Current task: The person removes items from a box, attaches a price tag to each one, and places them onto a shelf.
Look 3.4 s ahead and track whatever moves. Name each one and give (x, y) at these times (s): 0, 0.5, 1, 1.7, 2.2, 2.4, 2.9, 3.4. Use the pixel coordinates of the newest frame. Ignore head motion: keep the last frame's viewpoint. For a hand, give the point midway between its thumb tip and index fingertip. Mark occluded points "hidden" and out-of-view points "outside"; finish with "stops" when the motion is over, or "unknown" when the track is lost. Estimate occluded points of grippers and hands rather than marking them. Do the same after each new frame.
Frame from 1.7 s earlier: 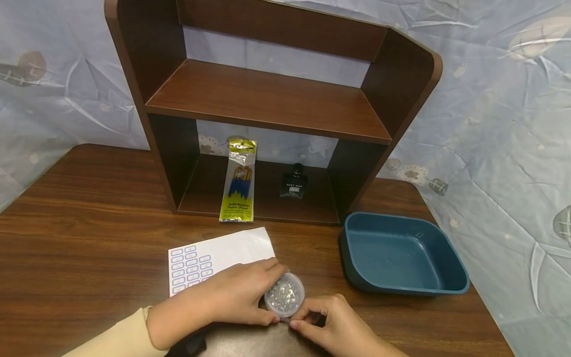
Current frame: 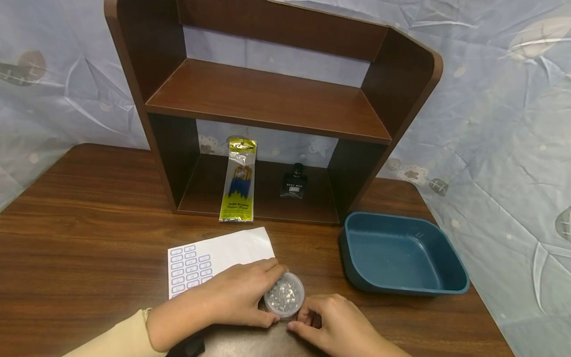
clear round plastic jar of silver pins: (285, 296) (285, 295) (284, 295) (284, 295) (285, 293) (286, 291) (296, 273) (300, 244)
left hand: (280, 294) (280, 295) (281, 296) (283, 295) (284, 296) (285, 293) (294, 272) (296, 243)
right hand: (293, 326) (295, 321) (294, 305) (288, 295) (289, 296) (291, 293) (302, 275) (310, 247)

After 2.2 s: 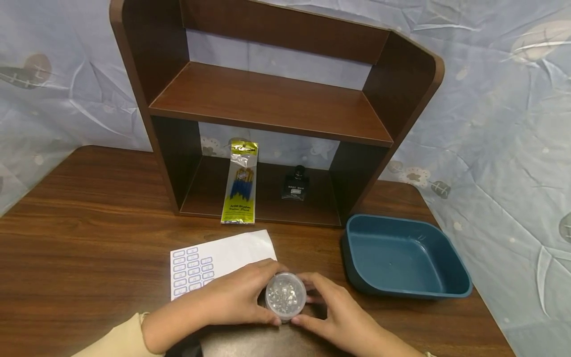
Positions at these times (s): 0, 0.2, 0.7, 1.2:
clear round plastic jar of silver pins: (286, 296) (288, 293) (297, 275) (302, 247)
left hand: (285, 298) (287, 295) (296, 274) (297, 246)
right hand: (290, 298) (292, 295) (303, 278) (311, 249)

